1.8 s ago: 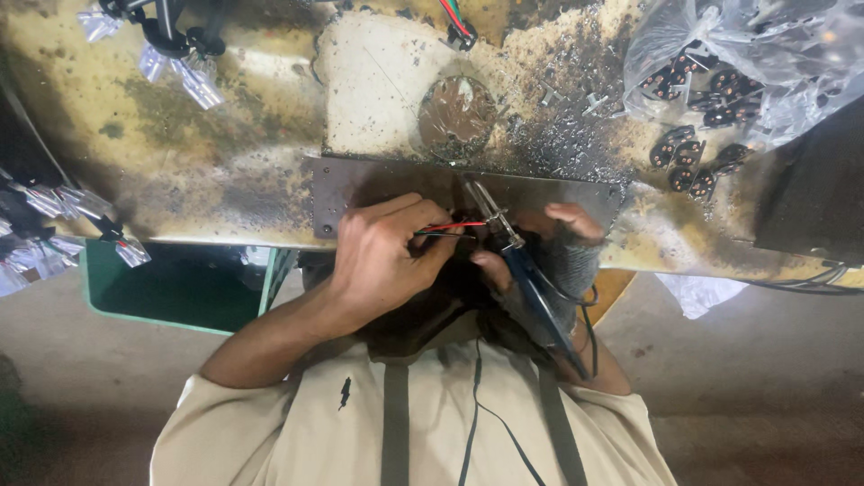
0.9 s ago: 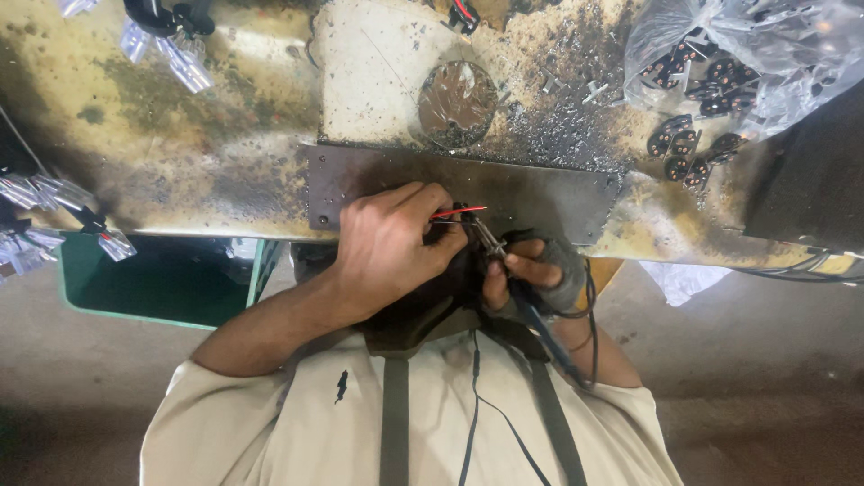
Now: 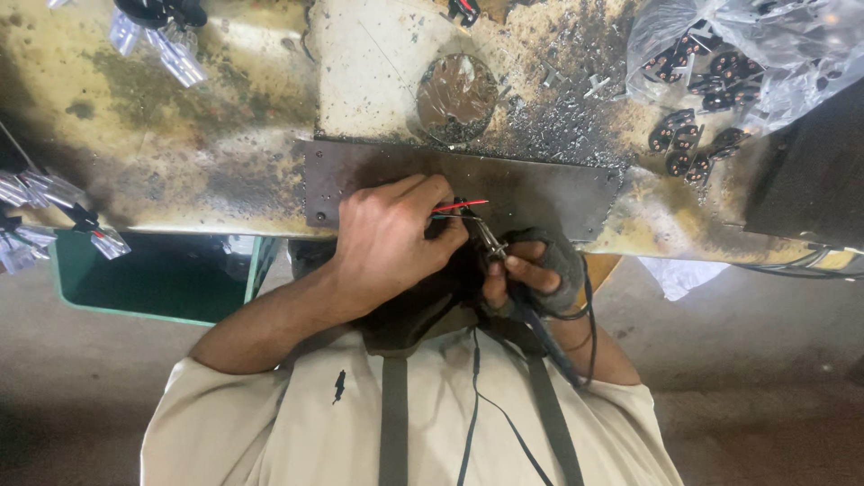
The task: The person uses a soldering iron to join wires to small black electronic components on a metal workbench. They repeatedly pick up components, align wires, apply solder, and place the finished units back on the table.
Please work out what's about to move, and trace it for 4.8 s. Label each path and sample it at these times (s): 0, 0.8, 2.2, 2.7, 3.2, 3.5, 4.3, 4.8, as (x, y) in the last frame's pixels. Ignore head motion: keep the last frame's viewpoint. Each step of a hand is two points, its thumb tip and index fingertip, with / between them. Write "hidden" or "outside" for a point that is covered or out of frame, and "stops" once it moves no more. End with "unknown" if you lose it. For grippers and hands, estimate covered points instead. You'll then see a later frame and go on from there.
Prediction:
blue-handled soldering iron: (520, 297) (543, 281) (555, 271) (532, 237) (526, 274) (533, 266) (534, 238) (544, 241)
small round black connector: (460, 209) (460, 209) (460, 209) (460, 209) (460, 209) (460, 209) (464, 195) (456, 236)
left hand: (455, 219)/(440, 203) (458, 221)/(439, 202) (459, 219)/(441, 200) (458, 220)/(439, 204) (462, 225)/(444, 202) (455, 223)/(444, 202) (466, 221)/(457, 209) (445, 185)/(438, 187)
right hand: (506, 258)/(527, 261) (521, 252)/(534, 248) (530, 243)/(555, 232) (474, 216)/(495, 211) (500, 259)/(468, 247) (466, 258)/(478, 246) (487, 207)/(541, 209) (480, 213)/(545, 206)

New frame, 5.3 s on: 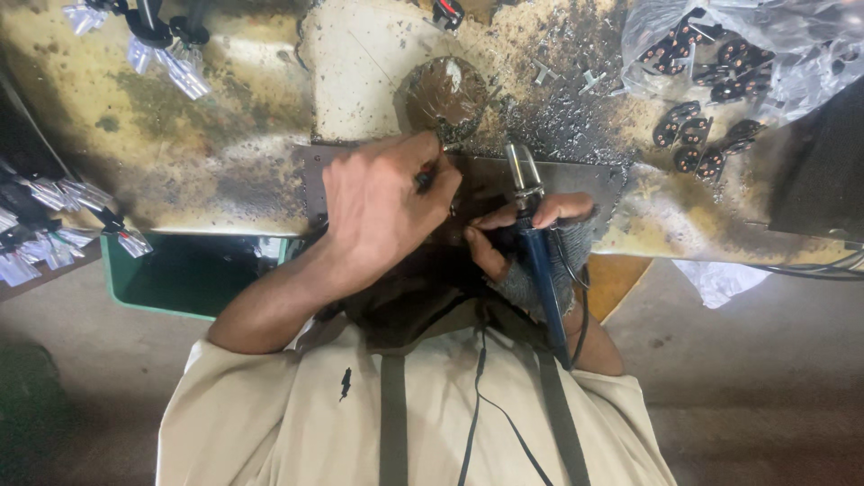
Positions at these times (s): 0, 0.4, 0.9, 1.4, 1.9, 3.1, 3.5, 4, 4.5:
blue-handled soldering iron: (539, 250) (508, 240) (508, 242) (504, 249) (511, 256) (540, 290) (519, 300) stops
black cable with colored wires: (427, 178) (435, 212) (427, 232) (430, 223) stops
small round black connector: (452, 213) (454, 197) (448, 195) hidden hidden (450, 204) stops
left hand: (445, 164)/(430, 165) (440, 204)/(434, 197) (454, 229)/(454, 227) (441, 215)/(436, 203) (445, 215)/(435, 209) stops
right hand: (475, 233)/(518, 222) (456, 220)/(493, 210) (456, 229)/(507, 208) (459, 230)/(498, 212) (479, 236)/(524, 212) (511, 250)/(524, 250) (510, 257)/(526, 250) (502, 262)/(516, 254) (506, 254)/(521, 253)

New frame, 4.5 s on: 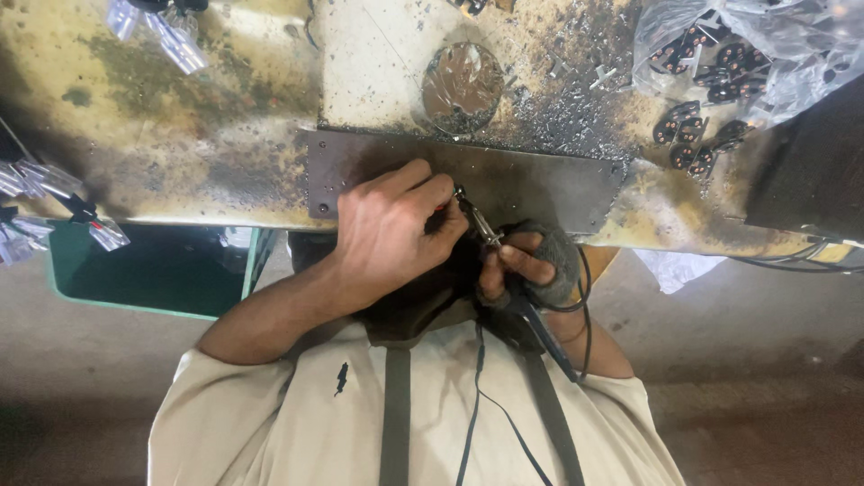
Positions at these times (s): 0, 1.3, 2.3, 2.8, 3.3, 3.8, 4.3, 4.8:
blue-handled soldering iron: (518, 290) (705, 131) (564, 207) (570, 235) (636, 194) (527, 223) stops
black cable with colored wires: (437, 216) (437, 215) (437, 215) (439, 216) (443, 215) (441, 215) (442, 217) outside
small round black connector: hidden hidden hidden hidden (575, 165) (483, 189) (479, 192) (474, 191)
left hand: (456, 206)/(439, 206) (456, 206)/(437, 206) (455, 202)/(438, 201) (456, 206)/(439, 204) (457, 201)/(444, 201) (452, 203)/(438, 203) (450, 207)/(436, 200) (283, 80)/outside
right hand: (505, 245)/(522, 245) (666, 94)/(691, 86) (572, 203)/(558, 170) (571, 213)/(569, 188) (560, 180)/(615, 144) (476, 190)/(528, 181) (470, 189)/(520, 176) (473, 175)/(522, 169)

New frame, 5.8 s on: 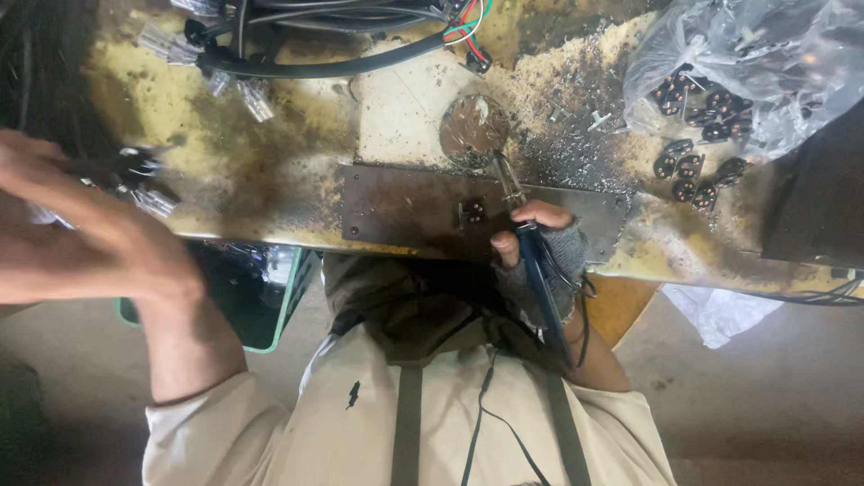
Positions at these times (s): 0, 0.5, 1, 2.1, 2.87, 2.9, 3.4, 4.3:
blue-handled soldering iron: (532, 257) (558, 249) (562, 248) (528, 260) (560, 299) (554, 302) (552, 309) (555, 311)
black cable with colored wires: (88, 173) (466, 248) (468, 249) (438, 164) (452, 235) stops
left hand: (19, 143)/(38, 135) (473, 249)/(469, 240) (472, 254)/(471, 241) (448, 167)/(435, 163) (470, 232)/(460, 230) stops
right hand: (496, 231)/(526, 217) (499, 237)/(523, 226) (501, 236)/(547, 209) (488, 244)/(528, 228) (523, 266)/(552, 259) (523, 268)/(550, 263) (527, 265)/(547, 265) (531, 273)/(552, 267)

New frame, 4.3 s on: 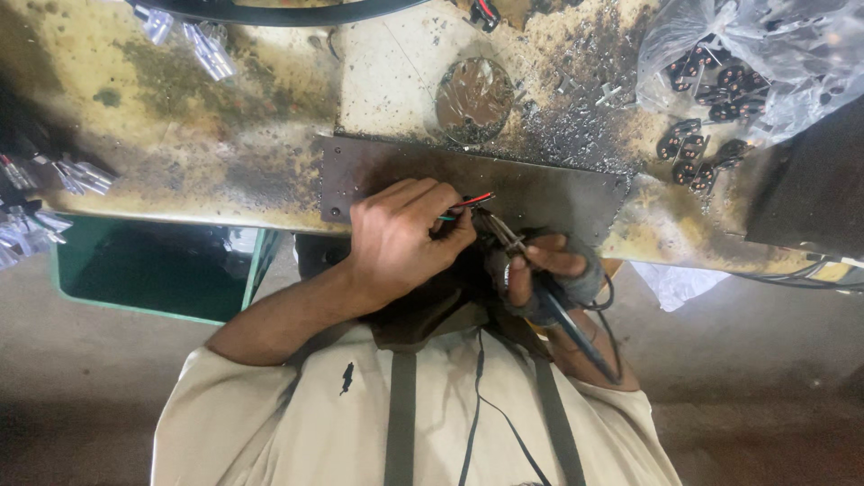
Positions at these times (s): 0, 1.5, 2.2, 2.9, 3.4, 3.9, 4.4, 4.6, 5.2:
blue-handled soldering iron: (545, 293) (508, 270) (543, 246) (531, 247) (508, 252) (496, 255) (516, 275) (510, 304) (547, 293)
black cable with colored wires: (447, 216) (452, 213) (447, 210) (429, 170) (433, 198) (415, 232) (438, 221) (438, 224) (447, 228)
small round black connector: (474, 211) (474, 211) (474, 211) (480, 176) (491, 205) (481, 198) (484, 200) (481, 201) (472, 198)
left hand: (465, 210)/(448, 211) (466, 210)/(449, 209) (470, 214)/(465, 199) (446, 147)/(431, 154) (456, 185)/(440, 192) (458, 238)/(454, 235) (460, 216)/(449, 209) stops
right hand: (522, 252)/(545, 248) (494, 270)/(479, 256) (486, 205)/(495, 204) (480, 203)/(505, 203) (458, 238)/(466, 218) (472, 221)/(466, 221) (484, 246)/(507, 227) (494, 269)/(515, 267) (519, 253)/(533, 260)

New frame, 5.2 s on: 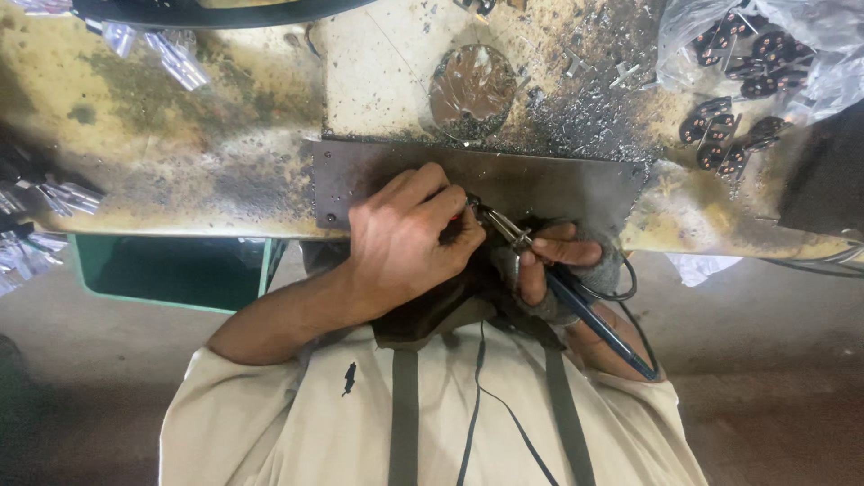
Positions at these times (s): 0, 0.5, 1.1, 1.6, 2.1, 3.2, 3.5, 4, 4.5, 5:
blue-handled soldering iron: (560, 286) (555, 294) (550, 298) (566, 292) (569, 289) (574, 281) (638, 280) (723, 174) (547, 250) (593, 230)
right hand: (530, 244)/(545, 252) (534, 257)/(551, 255) (521, 262)/(538, 259) (531, 262)/(543, 257) (536, 254)/(552, 248) (543, 245)/(564, 237) (583, 227)/(590, 225) (657, 134)/(702, 116) (548, 227)/(536, 196) (525, 194)/(588, 174)

